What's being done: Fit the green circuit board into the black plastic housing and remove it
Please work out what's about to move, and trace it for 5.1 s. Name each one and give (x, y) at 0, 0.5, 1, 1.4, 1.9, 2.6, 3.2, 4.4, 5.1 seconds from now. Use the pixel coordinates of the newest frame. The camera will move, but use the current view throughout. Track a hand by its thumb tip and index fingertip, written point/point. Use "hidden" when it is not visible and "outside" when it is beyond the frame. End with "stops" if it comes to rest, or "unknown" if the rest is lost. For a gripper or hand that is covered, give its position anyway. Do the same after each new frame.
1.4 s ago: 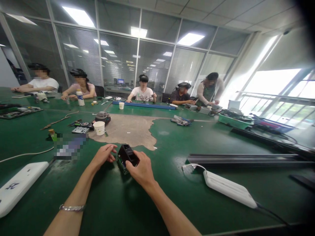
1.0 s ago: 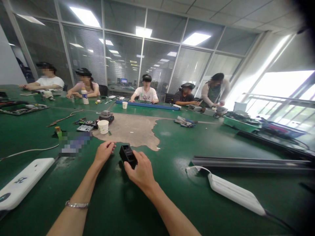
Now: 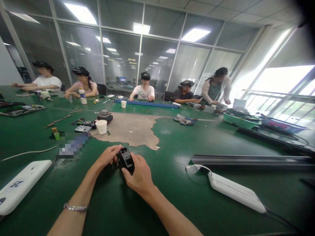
black plastic housing: (127, 159) (129, 162) (131, 162) (146, 153) (143, 157) (128, 160) (126, 162) (140, 152) (129, 160)
left hand: (120, 146)/(123, 149) (125, 152)/(126, 151) (125, 150)/(126, 151) (126, 149)/(129, 153) (125, 149)/(129, 153) (119, 145)/(124, 149) (121, 146)/(126, 151) (125, 148)/(127, 154) (123, 147)/(126, 155)
right hand: (125, 169)/(130, 154) (128, 169)/(132, 155) (130, 170)/(134, 159) (147, 159)/(149, 149) (147, 166)/(146, 156) (130, 168)/(130, 159) (127, 170)/(131, 155) (142, 159)/(144, 147) (130, 166)/(132, 153)

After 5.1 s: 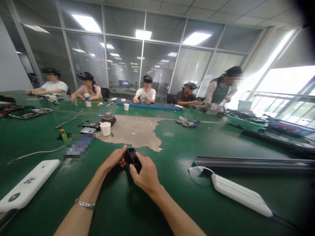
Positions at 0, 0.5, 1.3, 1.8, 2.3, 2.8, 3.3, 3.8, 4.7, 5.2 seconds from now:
black plastic housing: (133, 160) (133, 162) (146, 151) (147, 158) (139, 157) (134, 163) (134, 163) (146, 153) (139, 157) (138, 159)
left hand: (127, 147)/(130, 156) (129, 150)/(130, 151) (127, 157)/(130, 156) (128, 164)/(129, 162) (127, 164)/(128, 163) (126, 163)/(128, 158) (125, 165)/(130, 157) (128, 165)/(130, 158) (127, 165)/(127, 163) (127, 162)/(127, 157)
right hand: (134, 166)/(136, 153) (133, 170)/(138, 156) (149, 157)/(150, 152) (148, 165)/(152, 155) (142, 161)/(143, 151) (135, 171)/(137, 158) (135, 170)/(139, 165) (149, 158)/(152, 155) (142, 162)/(144, 163) (140, 166)/(143, 163)

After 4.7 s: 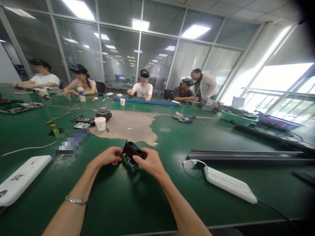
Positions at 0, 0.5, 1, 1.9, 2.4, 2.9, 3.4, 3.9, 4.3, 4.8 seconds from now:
black plastic housing: (133, 151) (132, 153) (131, 156) (125, 162) (140, 159) (142, 161) (137, 158) (127, 161) (126, 165) (133, 154)
left hand: (122, 160)/(123, 158) (122, 156)/(122, 152) (121, 152)/(123, 149) (121, 146)/(122, 152) (121, 148)/(119, 156) (122, 151)/(119, 159) (122, 154)/(118, 161) (118, 154)/(122, 151) (116, 157)/(122, 152) (116, 162)/(123, 154)
right hand: (137, 156)/(139, 156) (135, 160)/(138, 157) (132, 166)/(138, 159) (124, 170)/(128, 165) (142, 166)/(144, 161) (141, 170)/(148, 162) (140, 167)/(142, 160) (128, 168)/(131, 162) (126, 175)/(131, 169) (135, 165)/(138, 159)

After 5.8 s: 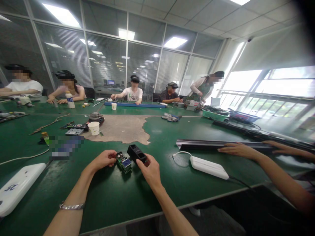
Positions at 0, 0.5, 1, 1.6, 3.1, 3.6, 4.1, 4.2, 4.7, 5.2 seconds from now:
black plastic housing: (137, 155) (125, 154) (124, 161) (127, 154) (127, 156) (124, 161) (127, 156) (131, 150) (137, 154) (138, 154)
left hand: (118, 160)/(119, 158) (117, 160)/(118, 158) (114, 155)/(119, 152) (116, 156)/(119, 155) (115, 156)/(119, 155) (116, 150)/(119, 151) (116, 149)/(117, 156) (116, 150)/(119, 154) stops
right hand: (140, 160)/(142, 155) (128, 161)/(130, 156) (125, 168)/(129, 160) (128, 163)/(131, 156) (129, 160)/(131, 157) (126, 170)/(130, 162) (129, 163)/(132, 156) (134, 158)/(135, 151) (138, 160)/(144, 152) (142, 160)/(143, 157)

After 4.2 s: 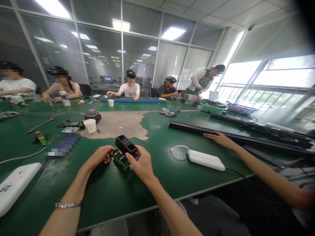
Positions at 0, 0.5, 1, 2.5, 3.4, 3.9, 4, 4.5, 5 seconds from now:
black plastic housing: (127, 147) (134, 150) (135, 150) (121, 152) (134, 151) (128, 149) (127, 148) (119, 154) (120, 159)
right hand: (130, 154)/(131, 147) (135, 156)/(141, 148) (138, 156)/(140, 153) (124, 160)/(126, 153) (135, 157)/(140, 146) (133, 158)/(135, 149) (131, 157)/(133, 148) (122, 162)/(123, 154) (122, 166)/(125, 161)

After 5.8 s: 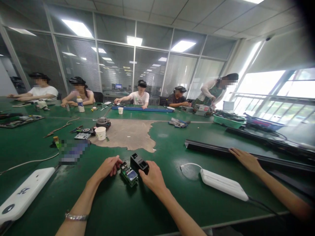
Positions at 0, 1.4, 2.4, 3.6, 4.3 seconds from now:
black plastic housing: (139, 164) (128, 171) (141, 160) (131, 164) (129, 172)
right hand: (142, 170)/(144, 163) (130, 179)/(134, 172) (144, 166)/(146, 160) (134, 171)/(136, 166) (130, 185)/(134, 175)

